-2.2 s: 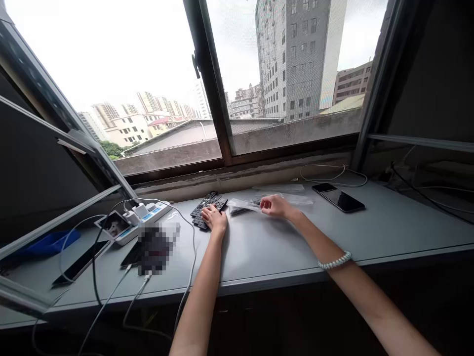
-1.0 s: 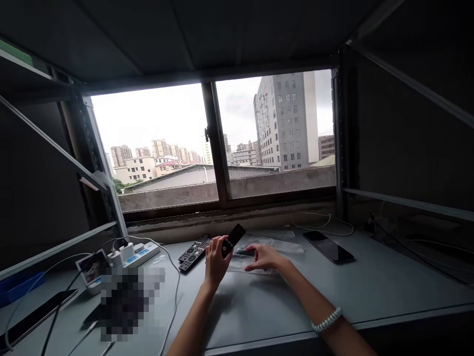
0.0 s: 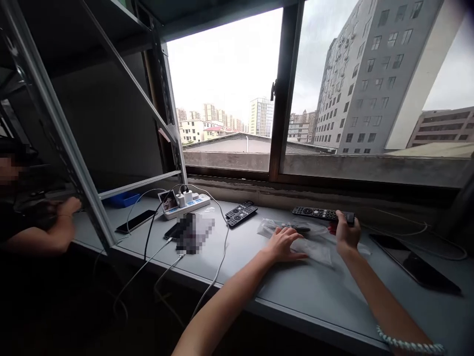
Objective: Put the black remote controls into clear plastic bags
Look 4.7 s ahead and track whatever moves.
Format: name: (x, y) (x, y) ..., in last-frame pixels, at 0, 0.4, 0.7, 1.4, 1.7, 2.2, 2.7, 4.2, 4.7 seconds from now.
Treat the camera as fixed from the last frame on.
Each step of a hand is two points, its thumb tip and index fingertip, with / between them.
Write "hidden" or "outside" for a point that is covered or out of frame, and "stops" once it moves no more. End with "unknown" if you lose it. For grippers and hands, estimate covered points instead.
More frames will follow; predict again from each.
black remote control: (322, 215) (315, 216) (321, 213) (320, 204) (316, 199) (309, 209) (308, 205) (315, 223) (316, 223)
clear plastic bag: (305, 249) (295, 246) (285, 219) (278, 241) (268, 231) (268, 237) (260, 234) stops
left hand: (309, 260)/(304, 241) (290, 244)/(291, 244) (284, 223)/(278, 227) (292, 243)/(294, 242) (280, 232)/(285, 230) (286, 241)/(290, 240) (275, 231)/(281, 234) (283, 236)/(286, 229) (289, 234)/(288, 229)
right hand: (335, 213)/(338, 216) (331, 216)/(328, 217) (327, 212)/(326, 210) (322, 213)/(319, 205) (330, 218)/(314, 208) (319, 219)/(313, 210) (323, 223)/(306, 211) (333, 214)/(334, 208) (336, 213)/(335, 209)

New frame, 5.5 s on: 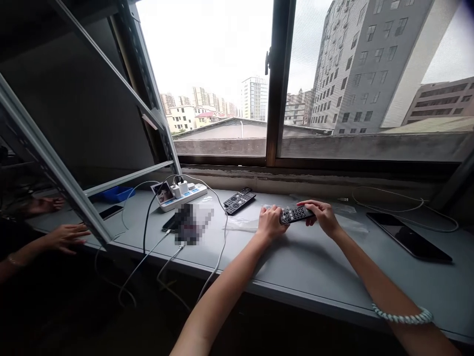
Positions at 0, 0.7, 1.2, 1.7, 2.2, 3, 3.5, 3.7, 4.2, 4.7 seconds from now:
black remote control: (292, 215) (282, 221) (290, 214) (289, 208) (275, 220) (287, 211) (293, 213) (294, 215) stops
clear plastic bag: (253, 222) (256, 224) (266, 219) (272, 214) (269, 220) (287, 211) (293, 213) (294, 215) stops
left hand: (288, 223)/(283, 217) (295, 229)/(286, 216) (290, 224)/(283, 214) (290, 217)/(282, 210) (296, 228)/(290, 219) (284, 218)/(280, 210) (290, 223)/(283, 211) (289, 218)/(283, 211) (293, 222)/(291, 216) (291, 217)/(289, 207)
right hand: (305, 205)/(298, 207) (290, 216)/(284, 213) (306, 202)/(299, 203) (307, 201)/(299, 200) (297, 222)/(290, 214) (305, 199)/(300, 206) (307, 202)/(307, 212) (311, 204)/(311, 210) (307, 205)/(309, 205) (309, 209)/(310, 199)

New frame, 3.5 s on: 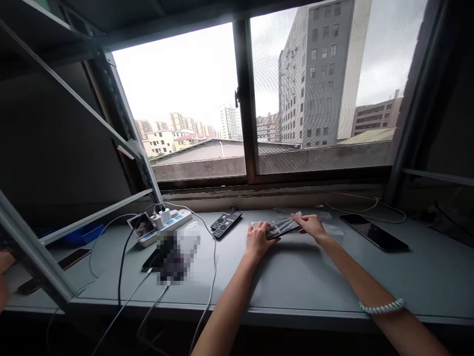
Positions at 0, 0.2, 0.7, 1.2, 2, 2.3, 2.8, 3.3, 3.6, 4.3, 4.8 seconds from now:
black remote control: (227, 224) (227, 224) (227, 224) (227, 224) (227, 224) (227, 224) (227, 224) (227, 224) (227, 224) (228, 225) (237, 228)
clear plastic bag: hidden hidden hidden hidden hidden hidden (313, 227) (305, 224) (300, 224) (268, 219) (269, 247)
left hand: (279, 239)/(271, 228) (278, 234)/(271, 227) (282, 237)/(280, 231) (280, 233)/(276, 223) (278, 226)/(272, 219) (280, 227)/(275, 221) (249, 221)/(244, 215) (293, 234)/(278, 219) (290, 232)/(278, 219) (240, 225)/(231, 217) (240, 228)/(239, 221)
right hand: (291, 215)/(293, 225) (295, 217)/(296, 222) (292, 218)/(294, 218) (294, 222)/(294, 212) (293, 222)/(293, 212) (294, 223)/(294, 217) (313, 223)/(310, 219) (310, 225)/(306, 221) (309, 222)/(307, 223) (285, 217)/(284, 218) (276, 246)/(279, 250)

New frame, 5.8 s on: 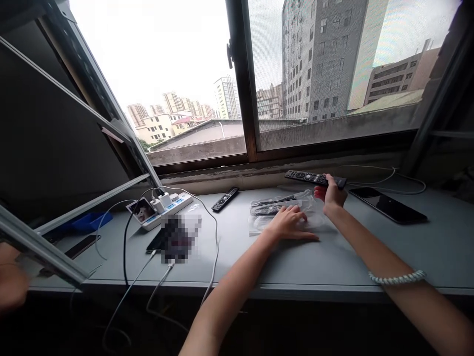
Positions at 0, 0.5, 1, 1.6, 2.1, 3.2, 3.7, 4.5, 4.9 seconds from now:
black remote control: (315, 179) (314, 172) (287, 183) (289, 179) (281, 188) (309, 171) (298, 175) (303, 185) (299, 187)
clear plastic bag: (278, 225) (262, 221) (247, 219) (250, 212) stops
left hand: (317, 238)/(307, 220) (279, 202)/(283, 203) (267, 204)/(271, 204) (278, 198)/(282, 200) (279, 197)/(276, 197) (276, 197)/(273, 197) (270, 199)/(268, 193) (277, 200)/(277, 192) (279, 204)/(278, 197)
right hand: (327, 175)/(318, 178) (322, 176)/(315, 175) (291, 192)/(289, 180) (292, 186)/(291, 178) (285, 197)/(281, 194) (322, 172)/(317, 171) (317, 174)/(307, 171) (321, 171)/(306, 175) (316, 170)/(294, 181)

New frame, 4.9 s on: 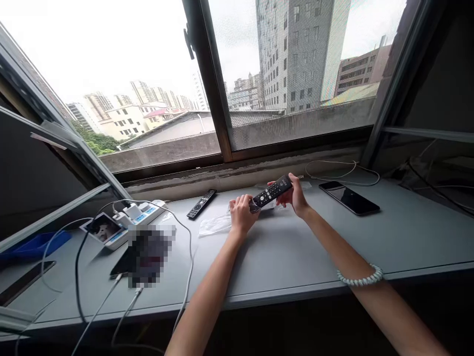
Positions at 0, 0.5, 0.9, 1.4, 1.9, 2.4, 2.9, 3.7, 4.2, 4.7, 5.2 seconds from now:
black remote control: (271, 193) (256, 204) (258, 206) (273, 192) (271, 193) (267, 197) (259, 201) (257, 202) (259, 203) (292, 184) (288, 185)
clear plastic bag: (224, 221) (221, 224) (225, 226) (252, 205) (250, 206) (241, 212) (229, 218) (227, 220) (226, 224) (264, 198) (259, 201)
left hand: (255, 208)/(253, 201) (256, 207)/(254, 202) (268, 210)/(260, 198) (257, 209)/(250, 201) (258, 208)/(252, 203) (259, 207)/(254, 203) (256, 205)/(256, 197) (256, 207)/(254, 201) (266, 207)/(257, 199) (258, 208)/(255, 203) (262, 207)/(255, 200)
right hand: (286, 175)/(267, 186) (264, 190)/(262, 204) (257, 203)/(254, 199) (279, 183)/(273, 183) (276, 183)/(270, 183) (265, 190)/(261, 190) (257, 194)/(253, 194) (261, 191)/(257, 195) (261, 191)/(257, 193) (313, 163)/(303, 167) (310, 163)/(300, 169)

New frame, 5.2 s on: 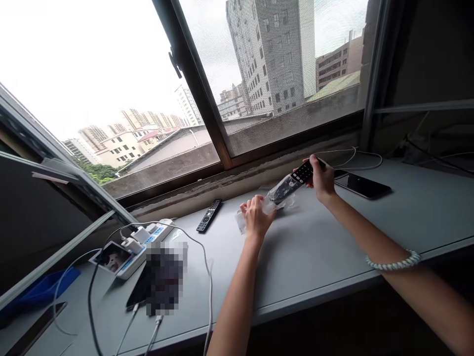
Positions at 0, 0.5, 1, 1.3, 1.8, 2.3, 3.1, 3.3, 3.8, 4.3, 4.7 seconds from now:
black remote control: (295, 180) (285, 188) (287, 187) (282, 190) (279, 188) (274, 195) (266, 206) (262, 207) (265, 217) (268, 220) (272, 229)
clear plastic bag: (268, 202) (268, 203) (268, 205) (269, 202) (269, 196) (268, 200) (271, 202) (268, 202) (269, 212) (272, 214) (278, 223)
left hand: (272, 208)/(264, 202) (276, 210)/(267, 201) (274, 211)/(266, 201) (272, 209)/(266, 199) (267, 208)/(258, 199) (271, 210)/(263, 201) (276, 209)/(268, 194) (272, 206)/(265, 195) (280, 216)/(274, 204) (278, 211)/(269, 202) (282, 216)/(278, 208)
right hand: (312, 155)/(303, 162) (297, 163)/(289, 169) (296, 165)/(293, 171) (282, 177)/(284, 179) (284, 174)/(284, 174) (284, 178)/(274, 183) unknown

